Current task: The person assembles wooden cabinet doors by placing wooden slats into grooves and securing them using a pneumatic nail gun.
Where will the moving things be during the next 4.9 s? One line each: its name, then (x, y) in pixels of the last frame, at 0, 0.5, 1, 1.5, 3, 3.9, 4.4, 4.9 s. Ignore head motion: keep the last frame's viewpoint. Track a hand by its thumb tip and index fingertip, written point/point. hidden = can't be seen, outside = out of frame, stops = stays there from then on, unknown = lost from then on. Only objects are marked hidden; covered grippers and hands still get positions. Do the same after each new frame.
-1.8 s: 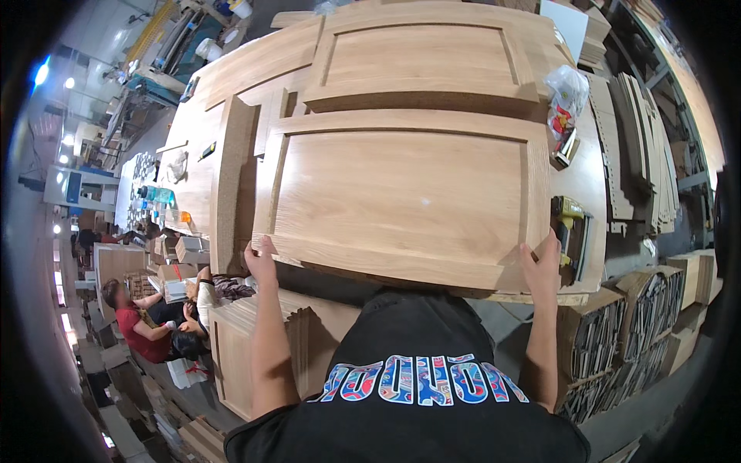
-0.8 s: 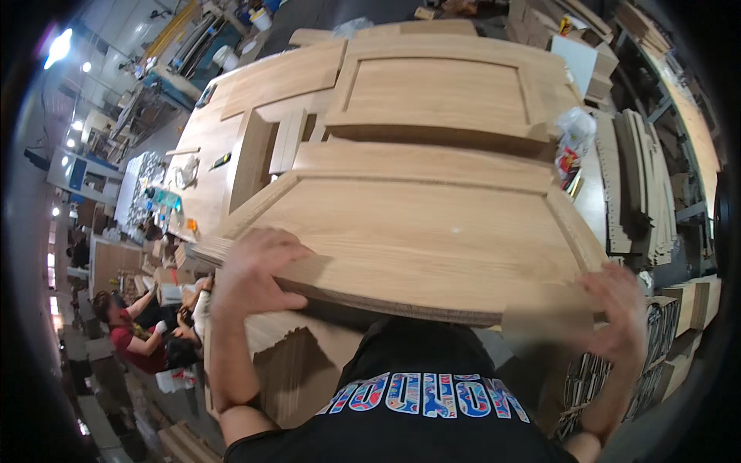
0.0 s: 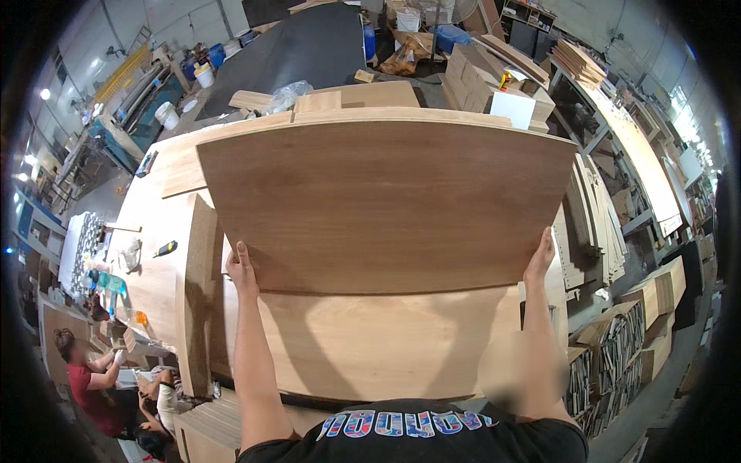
framed wooden cabinet door: (391, 206) (400, 168) stops
long wooden slat: (185, 289) (185, 289) (185, 289) (185, 289) (185, 289) (184, 283) (314, 268) (377, 259)
left hand: (239, 240)/(248, 252) (277, 168)/(271, 187) (280, 185)/(268, 197) (284, 226)/(279, 211) (268, 311)/(246, 302) (188, 298)/(178, 299) (267, 296)/(258, 271) (342, 278)/(341, 250)
right hand: (548, 227)/(542, 222) (511, 170)/(518, 185) (492, 174)/(509, 180) (510, 233)/(517, 212) (450, 295)/(461, 268) (400, 344)/(415, 320) (477, 297)/(492, 283) (499, 258)/(506, 254)

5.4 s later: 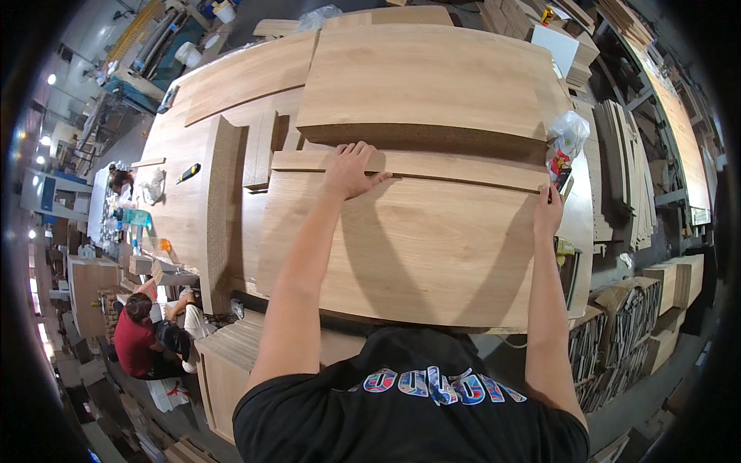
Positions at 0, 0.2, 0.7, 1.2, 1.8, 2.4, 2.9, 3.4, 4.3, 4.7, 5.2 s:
long wooden slat: (411, 164) (408, 166) (430, 167) (438, 167) (432, 171) (423, 169) (430, 169) (433, 168) (415, 167) stops
left hand: (390, 174)/(371, 151) (386, 175)/(367, 149) (427, 183)/(411, 153) (505, 188)/(493, 161) (507, 192)/(494, 166) (513, 192)/(500, 165) (509, 190)/(496, 164) (512, 191)/(497, 164) (276, 160)/(268, 168) (277, 161)/(269, 170) (334, 169)/(326, 155)
right hand: (546, 185)/(549, 183) (544, 185)/(544, 185) (540, 187)/(540, 186) (533, 184)/(535, 181) (528, 185)/(532, 173) (531, 184)/(535, 174) (533, 184)/(535, 183) (535, 185)/(535, 184) (544, 185)/(547, 186) (543, 184)/(545, 187) (535, 184)/(538, 188)

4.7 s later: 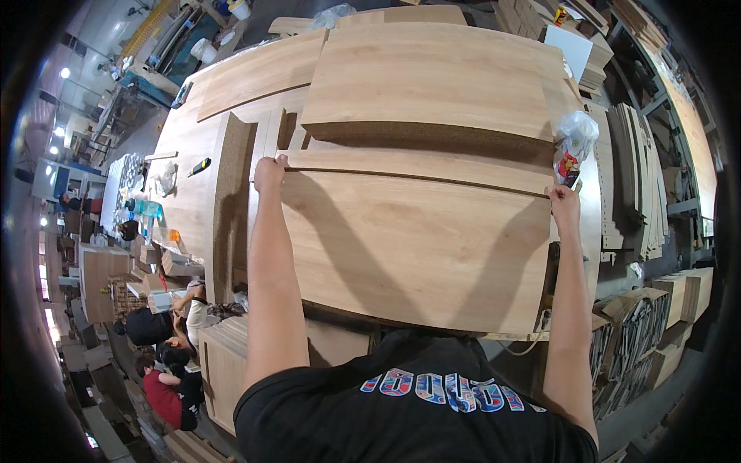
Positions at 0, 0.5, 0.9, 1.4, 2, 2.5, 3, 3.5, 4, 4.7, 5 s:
long wooden slat: (419, 164) (422, 166) (422, 166) (425, 165) (427, 164) (425, 163) (426, 163) (423, 164) (432, 164) stops
left hand: (283, 156)/(276, 164) (337, 166)/(330, 151) (346, 175)/(346, 149) (347, 173)/(347, 149) (397, 179)/(393, 153) (521, 195)/(513, 167) (523, 194)/(512, 165) (517, 192)/(512, 166) (512, 188)/(508, 163) stops
right hand: (550, 187)/(553, 191) (542, 186)/(545, 191) (541, 185)/(544, 188) (542, 185)/(546, 188) (538, 185)/(541, 190) (534, 185)/(538, 187) (532, 184)/(535, 188) (528, 182)/(533, 170) (528, 184)/(530, 185) stops

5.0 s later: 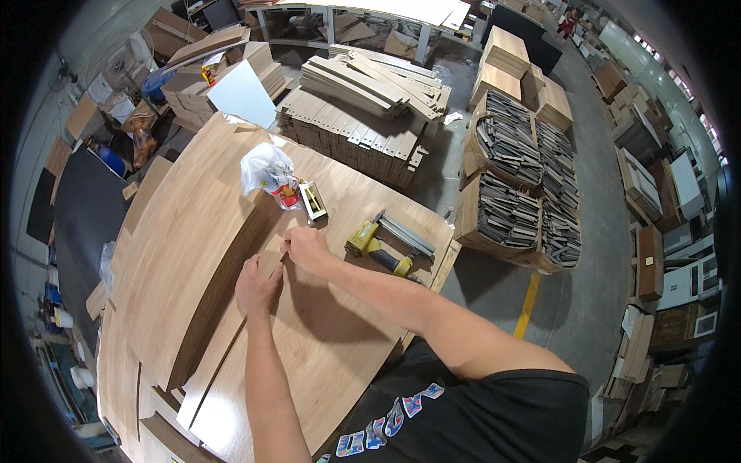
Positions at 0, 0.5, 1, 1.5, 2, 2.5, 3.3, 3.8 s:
yellow-green pneumatic nail gun: (383, 245) (383, 245) (375, 239) (381, 245) (274, 251) (261, 267) (247, 282) (243, 288)
right hand: (282, 244)/(290, 245) (291, 252)/(295, 247) (378, 258)/(375, 232) (389, 252)/(399, 223) (315, 234)/(306, 231) (303, 249)/(301, 245) (292, 263)/(288, 258) (288, 267)/(284, 261)

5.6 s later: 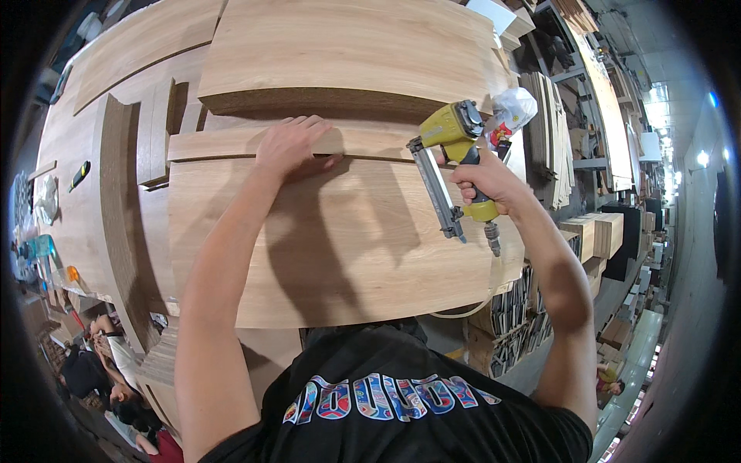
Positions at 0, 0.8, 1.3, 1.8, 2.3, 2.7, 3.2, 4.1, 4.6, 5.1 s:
long wooden slat: (342, 142) (338, 138) (342, 133) (332, 133) (346, 139) (348, 138) (341, 141) (321, 135) stops
yellow-green pneumatic nail gun: (452, 156) (398, 145) (390, 142) (389, 145) (377, 145) (377, 143) (322, 137) (274, 129) (230, 126) (225, 127)
left hand: (338, 157)/(328, 127) (339, 161)/(332, 127) (339, 159)/(326, 132) (304, 150)/(303, 126) (214, 155)/(210, 127) (220, 156)/(213, 126) (224, 156)/(217, 127) (228, 161)/(219, 127) stops
right hand: (453, 178)/(444, 167) (402, 169)/(389, 156) (394, 165)/(393, 159) (388, 165)/(380, 156) (378, 169)/(368, 156) (375, 169)/(368, 158) (326, 164)/(318, 152) (277, 160)/(278, 149) (239, 152)/(245, 149) (233, 151)/(236, 145)

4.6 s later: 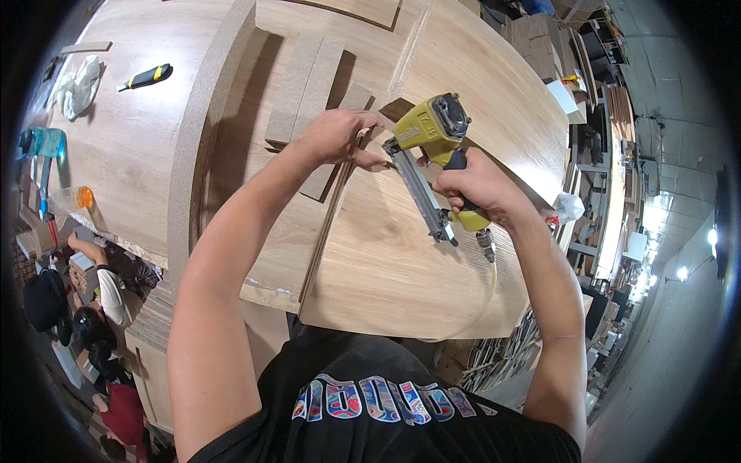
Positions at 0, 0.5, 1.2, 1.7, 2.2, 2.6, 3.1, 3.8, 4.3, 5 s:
long wooden slat: (428, 171) (431, 170) (461, 172) stops
yellow-green pneumatic nail gun: (433, 156) (430, 155) (483, 256) (480, 314) (487, 314) (476, 314) (471, 312) (450, 275) (447, 253) (453, 237)
short wooden slat: (325, 171) (325, 171) (325, 171) (337, 179) (278, 298) (395, 343) (399, 291) (345, 227) (343, 212) (346, 204)
left hand: (383, 170)/(377, 128) (380, 166)/(378, 127) (313, 82)/(285, 64) (305, 173)/(307, 146) (241, 258)/(236, 238) (313, 263)/(279, 222) (339, 229)/(315, 182) (350, 244)/(328, 196) (366, 217)/(337, 170) (368, 210)/(339, 166)
right hand: (438, 186)/(440, 184) (434, 182)/(431, 176) (476, 286)/(477, 280) (468, 334)/(472, 324) (476, 333)/(480, 325) (468, 333)/(470, 320) (457, 330)/(463, 319) (436, 296)/(440, 285) (435, 277)/(439, 254) (437, 261)/(442, 236)

